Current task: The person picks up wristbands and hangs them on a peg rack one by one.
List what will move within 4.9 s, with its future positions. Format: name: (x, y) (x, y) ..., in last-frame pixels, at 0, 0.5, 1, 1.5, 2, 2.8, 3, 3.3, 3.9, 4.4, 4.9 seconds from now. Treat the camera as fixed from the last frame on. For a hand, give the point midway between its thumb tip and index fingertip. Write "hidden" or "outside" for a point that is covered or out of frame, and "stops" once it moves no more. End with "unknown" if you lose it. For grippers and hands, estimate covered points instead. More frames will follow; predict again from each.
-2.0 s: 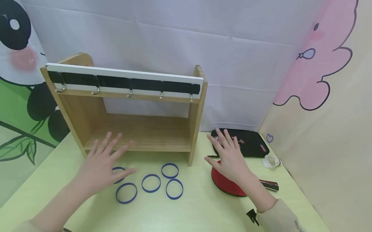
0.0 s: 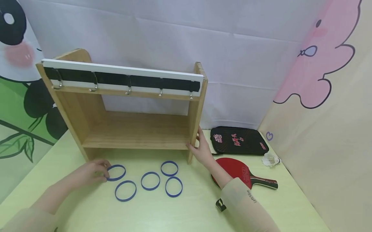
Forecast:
blue silicone wristband: (115, 173) (117, 168) (116, 161) (112, 157) (100, 147) (63, 97) (58, 91) (58, 91) (62, 97) stops
left hand: (104, 179) (107, 170) (109, 163) (106, 153) (94, 139) (47, 84) (42, 76) (42, 78) (48, 85) (41, 80) (86, 106)

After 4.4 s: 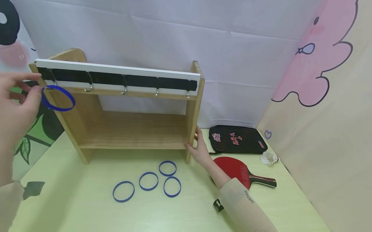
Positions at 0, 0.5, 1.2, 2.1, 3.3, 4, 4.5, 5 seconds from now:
blue silicone wristband: (123, 191) (123, 191) (123, 191) (123, 191) (127, 188) (128, 170) (127, 156) (111, 128)
left hand: (34, 81) (81, 106) (128, 155) (129, 181) (128, 179) (128, 160) (123, 146) (103, 117)

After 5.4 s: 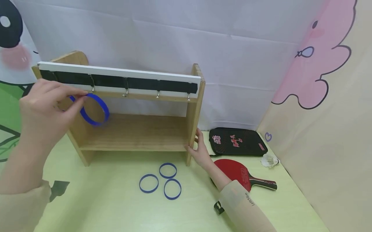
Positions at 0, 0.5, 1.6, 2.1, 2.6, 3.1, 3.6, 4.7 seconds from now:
blue silicone wristband: (94, 110) (89, 101) (92, 104) stops
left hand: (81, 95) (75, 85) (78, 92) (98, 110) (124, 138) (137, 157) (137, 164) (144, 176)

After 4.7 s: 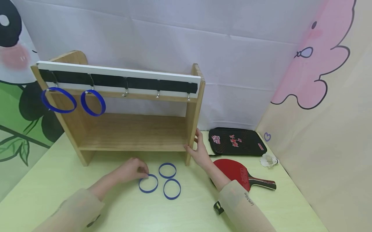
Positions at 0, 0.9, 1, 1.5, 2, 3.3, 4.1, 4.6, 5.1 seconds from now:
blue silicone wristband: (148, 183) (148, 183) (147, 182) (147, 180) (146, 171) (142, 130) (128, 102) (126, 104) (125, 105)
left hand: (144, 176) (143, 174) (143, 173) (143, 172) (142, 164) (126, 124) (109, 101) (108, 103) (108, 106)

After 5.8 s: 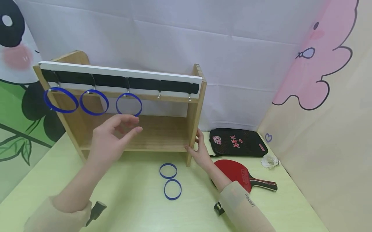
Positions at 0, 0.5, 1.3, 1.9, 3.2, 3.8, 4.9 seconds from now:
blue silicone wristband: (173, 189) (173, 189) (173, 189) (173, 189) (170, 188) (169, 182) (161, 139)
left hand: (135, 125) (155, 145) (162, 177) (161, 190) (162, 188) (162, 179) (151, 137)

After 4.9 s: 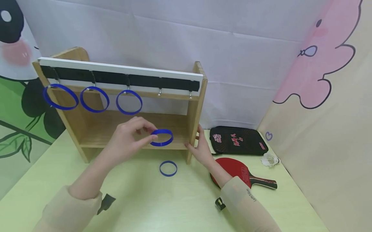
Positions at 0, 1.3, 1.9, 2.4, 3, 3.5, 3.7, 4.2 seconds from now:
blue silicone wristband: (161, 137) (157, 105) stops
left hand: (151, 135) (146, 99) (147, 102) (155, 120) (164, 142) (165, 156) (165, 160) (162, 170)

